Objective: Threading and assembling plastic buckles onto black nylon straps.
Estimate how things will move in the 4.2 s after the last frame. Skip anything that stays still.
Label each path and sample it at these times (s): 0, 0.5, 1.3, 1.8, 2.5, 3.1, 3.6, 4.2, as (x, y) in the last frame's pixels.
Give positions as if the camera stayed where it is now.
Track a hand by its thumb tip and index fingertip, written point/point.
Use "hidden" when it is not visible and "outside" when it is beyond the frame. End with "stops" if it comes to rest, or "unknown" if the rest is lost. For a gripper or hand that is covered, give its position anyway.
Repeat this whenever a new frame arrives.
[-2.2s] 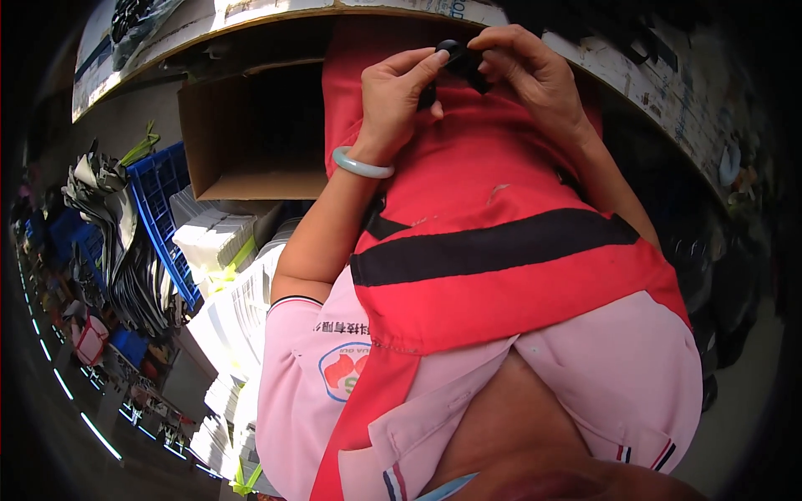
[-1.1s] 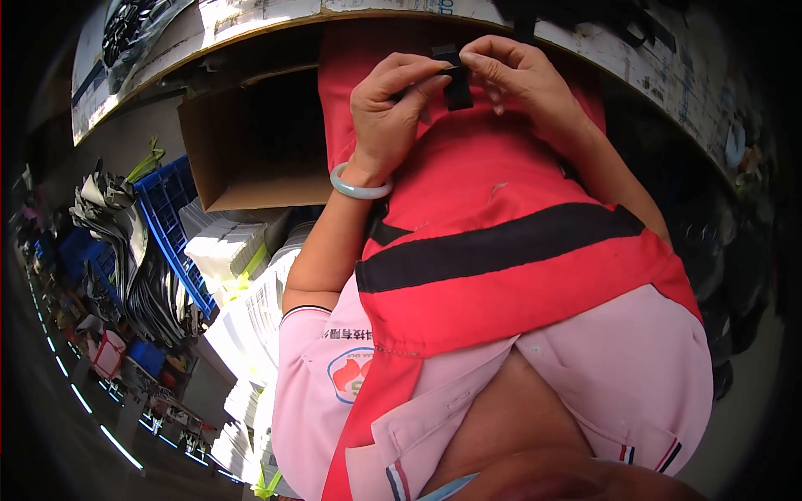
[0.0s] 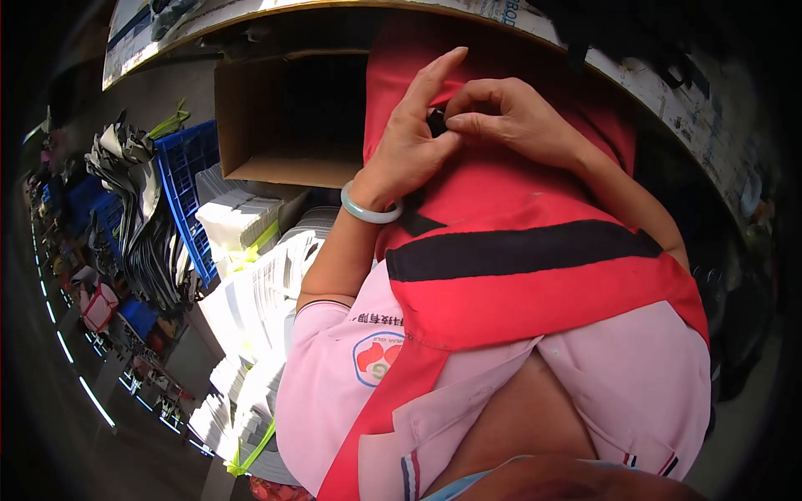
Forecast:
black nylon strap: hidden hidden hidden (543, 110) (520, 111) (500, 77) (499, 78) (474, 97)
black plastic buckle: (437, 121) (466, 110) (474, 61) (491, 56) (487, 65) (490, 56) (501, 88) (468, 128)
left hand: (462, 124)/(459, 49) (483, 122)/(493, 44) (468, 61)/(479, 72) (489, 74)/(487, 62) (471, 63)/(485, 67) (480, 62)/(482, 55) (482, 93)/(495, 81) (448, 130)/(462, 117)
right hand: (454, 117)/(450, 115) (475, 111)/(482, 110) outside (514, 62)/(509, 77) (503, 71)/(494, 58) (509, 81)/(513, 67) (515, 62)/(507, 61) (500, 77)/(500, 59)

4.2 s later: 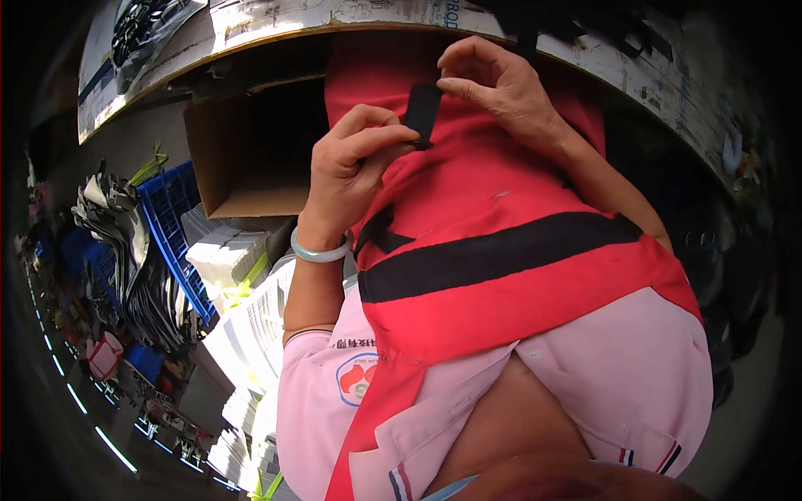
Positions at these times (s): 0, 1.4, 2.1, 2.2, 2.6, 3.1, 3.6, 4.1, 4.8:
black nylon strap: hidden (458, 104) (451, 98) (449, 106) (458, 54) (441, 79) (442, 105) (446, 102) hidden
black plastic buckle: hidden (418, 72) (431, 70) (430, 71) (422, 59) (434, 65) (441, 101) (448, 113) hidden
left hand: (402, 150)/(413, 134) (425, 88)/(434, 96) (421, 81)/(431, 64) (420, 81)/(428, 63) (413, 58)/(420, 55) (423, 80)/(424, 65) (432, 110)/(438, 93) (436, 118)/(444, 107) (342, 138)/(336, 101)
right hand: (445, 86)/(443, 67) (447, 80)/(447, 95) (449, 55)/(440, 65) (449, 60)/(440, 66) (480, 52)/(469, 40) (453, 61)/(448, 62) (457, 66)/(450, 69) (453, 75)/(451, 64) outside

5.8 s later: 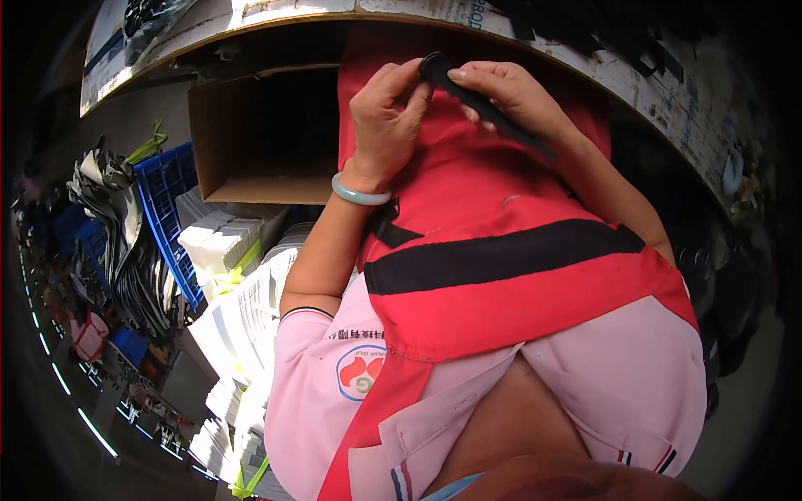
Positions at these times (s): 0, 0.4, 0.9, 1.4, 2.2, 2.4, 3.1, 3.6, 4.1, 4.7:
black nylon strap: (491, 113) (483, 105) (461, 69) (447, 82) (357, 125) hidden hidden hidden hidden hidden
black plastic buckle: (434, 66) (443, 78) (436, 65) (447, 70) (351, 151) hidden hidden hidden hidden hidden
handful of black plastic buckles: hidden hidden hidden hidden hidden hidden hidden hidden outside (446, 17)
left hand: (430, 85)/(428, 64) (430, 89)/(434, 72) (430, 68)/(438, 66) (436, 83)/(438, 64) (356, 148)/(356, 129) (302, 109)/(292, 83) unknown
right hand: (456, 73)/(453, 98) (459, 62)/(446, 70) (474, 75)/(473, 77) (465, 65)/(465, 77) (437, 98)/(437, 94) (437, 105)/(434, 104) (452, 103)/(446, 102) (458, 91)/(452, 93) (455, 98)/(451, 98) (466, 71)/(463, 50)

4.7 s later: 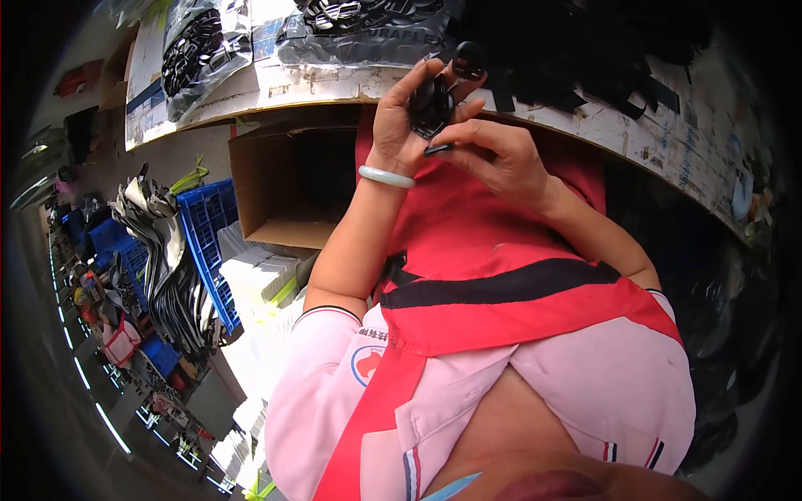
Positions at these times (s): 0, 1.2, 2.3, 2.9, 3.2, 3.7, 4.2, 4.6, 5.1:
black nylon strap: hidden hidden hidden (503, 171) (504, 164) (497, 158) (473, 132) (468, 148) (474, 151)
black plastic buckle: (439, 149) (455, 128) (464, 131) (466, 112) (464, 111) (465, 129) (460, 120) (463, 130) (471, 181)
handful of black plastic buckles: (431, 104) (438, 165) (447, 168) (432, 136) (432, 139) (436, 151) (436, 150) (423, 151) (420, 182)
left hand: (416, 65)/(433, 62) (445, 132)/(464, 136) (457, 135)/(463, 142) (460, 127)/(462, 120) (461, 130)/(458, 118) (460, 141)/(460, 126) (453, 129)/(459, 128) (453, 139)/(452, 127) (458, 185)/(466, 172)
right hand: (447, 157)/(442, 139) (519, 114)/(523, 95) (492, 53)/(492, 29) (481, 133)/(475, 139) (485, 119)/(478, 136) (482, 114)/(468, 123) (481, 143)/(483, 137) (470, 143)/(476, 151) (485, 130)/(482, 135)

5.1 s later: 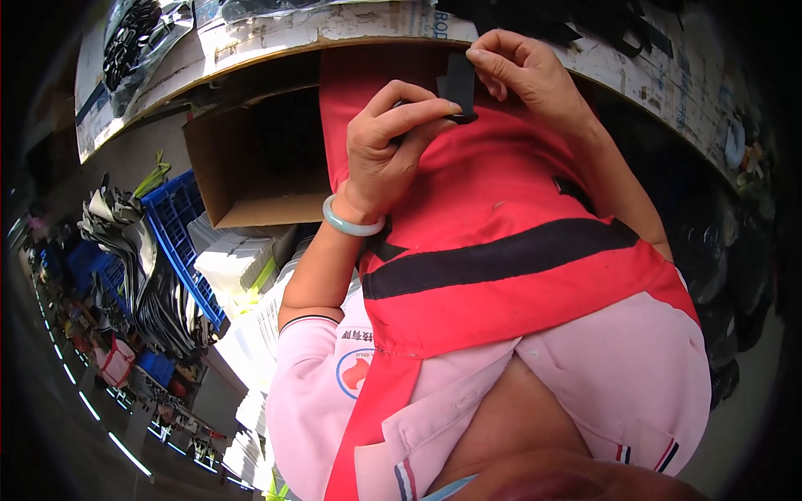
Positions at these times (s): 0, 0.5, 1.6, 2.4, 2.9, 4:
black nylon strap: (460, 85) (455, 107) (429, 135) hidden hidden hidden
black plastic buckle: (461, 118) (467, 145) (444, 168) hidden hidden hidden
black plastic buckle: hidden hidden hidden (404, 93) (398, 81) (423, 74)
handful of black plastic buckles: (399, 125) (409, 137) (393, 143) (376, 134) (387, 129) (401, 113)
left hand: (445, 125)/(454, 108) (445, 150)/(461, 138) (418, 138)/(419, 149) (365, 89)/(397, 78) (405, 92)/(409, 88) (422, 83)/(427, 85)
right hand: (470, 62)/(466, 69) (463, 74)/(460, 78) (422, 101)/(419, 83) (417, 89)/(420, 99) (466, 17)/(468, 2) outside

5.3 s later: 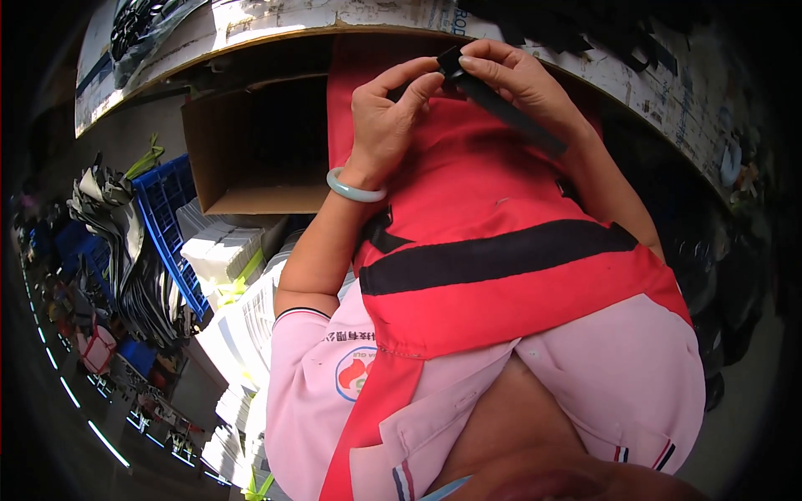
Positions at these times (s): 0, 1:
black nylon strap: (501, 109) (450, 119)
black plastic buckle: (451, 69) (452, 98)
handful of black plastic buckles: (399, 93) (399, 111)
left hand: (439, 82)/(438, 73) (441, 102)/(443, 91)
right hand: (468, 62)/(454, 62) (465, 90)/(461, 103)

